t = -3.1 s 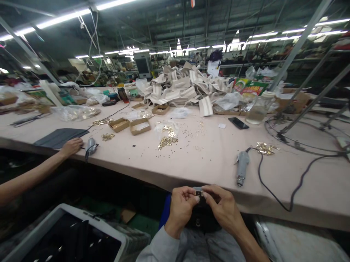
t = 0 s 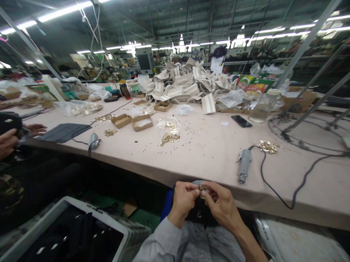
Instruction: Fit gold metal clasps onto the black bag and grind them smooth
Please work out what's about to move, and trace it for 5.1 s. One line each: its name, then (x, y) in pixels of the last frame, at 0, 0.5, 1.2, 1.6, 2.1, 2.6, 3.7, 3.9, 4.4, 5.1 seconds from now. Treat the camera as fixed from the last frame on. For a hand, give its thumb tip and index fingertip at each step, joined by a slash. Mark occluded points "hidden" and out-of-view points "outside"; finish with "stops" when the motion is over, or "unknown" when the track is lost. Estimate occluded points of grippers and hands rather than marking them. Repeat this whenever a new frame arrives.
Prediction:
black handbag: (200, 212) (199, 212) (197, 204) (205, 207) (206, 206) (206, 206) (206, 204) (206, 203) (205, 201) (210, 197)
gold metal clasp: (202, 192) (202, 193) (201, 188) (202, 188) (204, 185) (204, 183) (202, 181) (203, 180) (202, 180) (204, 177)
left hand: (200, 190)/(202, 192) (200, 190)/(204, 192) (202, 190)/(206, 190) (203, 190)/(208, 194) (203, 191)/(207, 184) (203, 190)/(205, 183) (202, 187)/(204, 181) (202, 187)/(204, 181) (201, 185)/(203, 179) (202, 182)/(205, 177)
right hand: (204, 191)/(201, 186) (205, 190)/(200, 188) (204, 186)/(202, 187) (205, 190)/(201, 187) (208, 190)/(203, 185) (209, 185)/(205, 181) (203, 183)/(202, 181) (205, 183)/(203, 180) (206, 180)/(203, 177) (208, 176)/(205, 175)

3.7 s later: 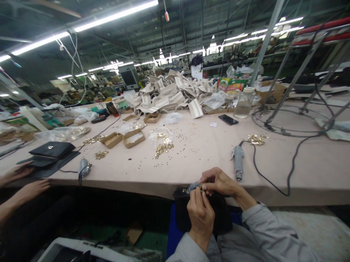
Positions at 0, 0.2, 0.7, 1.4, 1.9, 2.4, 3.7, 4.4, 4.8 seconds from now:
black handbag: (208, 211) (208, 210) (207, 209) (210, 203) (210, 202) (208, 211) (210, 223) (205, 199) (203, 197)
gold metal clasp: (201, 188) (201, 187) (200, 186) (202, 183) (201, 184) (199, 190) (197, 194) (192, 186) (191, 182)
gray corded electric rotary tool: (238, 162) (238, 162) (238, 162) (238, 162) (238, 162) (238, 162) (238, 162) (236, 162) (238, 150)
left hand: (202, 194)/(202, 187) (202, 194)/(203, 187) (201, 192)/(201, 185) (201, 189)/(203, 183) (199, 185)/(205, 187) (202, 190)/(201, 196) (202, 196)/(200, 199) (194, 184)/(194, 189) (192, 180)/(194, 184)
right hand: (202, 189)/(201, 188) (203, 190)/(201, 187) (203, 186)/(200, 183) (205, 182)/(202, 180) (202, 180)/(201, 181) (200, 188)/(198, 188) (219, 206)/(218, 204) (231, 160)/(242, 156) (230, 152)/(233, 148)

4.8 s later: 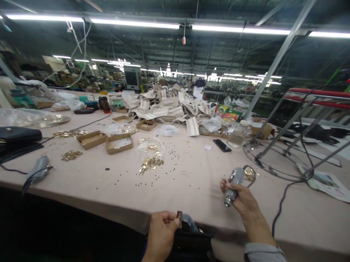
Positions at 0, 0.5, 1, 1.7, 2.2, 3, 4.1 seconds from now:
black handbag: (191, 246) (188, 237) (188, 231) (188, 231) (188, 232) (190, 235) outside
gold metal clasp: (179, 219) (178, 216) (179, 216) (179, 217) (179, 216) (179, 217) (183, 227)
gray corded electric rotary tool: (234, 186) (212, 156) (203, 151) (201, 152) (201, 153) (207, 153) (220, 187)
left hand: (180, 218)/(181, 223) (181, 216)/(178, 220) (180, 215)/(177, 220) (180, 215)/(178, 221) (181, 215)/(179, 221) (181, 217)/(178, 221) (182, 231)/(184, 230)
right hand: (226, 186)/(229, 182) (207, 149)/(209, 151) (198, 145)/(201, 148) (196, 146)/(198, 148) (196, 146)/(198, 149) (201, 147)/(204, 149) (210, 175)/(214, 174)

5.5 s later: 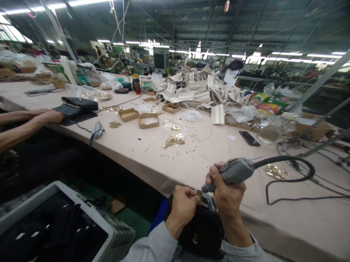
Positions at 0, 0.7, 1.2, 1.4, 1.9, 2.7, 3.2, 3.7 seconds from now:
black handbag: (200, 230) (201, 230) (207, 212) (208, 208) (208, 205) (208, 206) (208, 206) (202, 226)
gold metal clasp: (199, 196) (200, 196) (198, 189) (198, 187) (198, 185) (199, 186) (199, 187) (201, 194)
gray corded electric rotary tool: (230, 175) (251, 159) (243, 153) (239, 157) (239, 157) (238, 157) (238, 157) (258, 167)
left hand: (198, 199)/(201, 201) (198, 198)/(200, 203) (199, 189)/(199, 193) (200, 185)/(198, 191) (201, 184)/(200, 190) (202, 185)/(200, 190) (203, 186)/(200, 190) (199, 196)/(200, 197)
right hand: (210, 167)/(216, 166) (237, 148)/(241, 150) (246, 140)/(246, 148) (243, 144)/(242, 151) (243, 146)/(241, 152) (244, 146)/(242, 153) (245, 145)/(243, 153) (256, 153)/(258, 156)

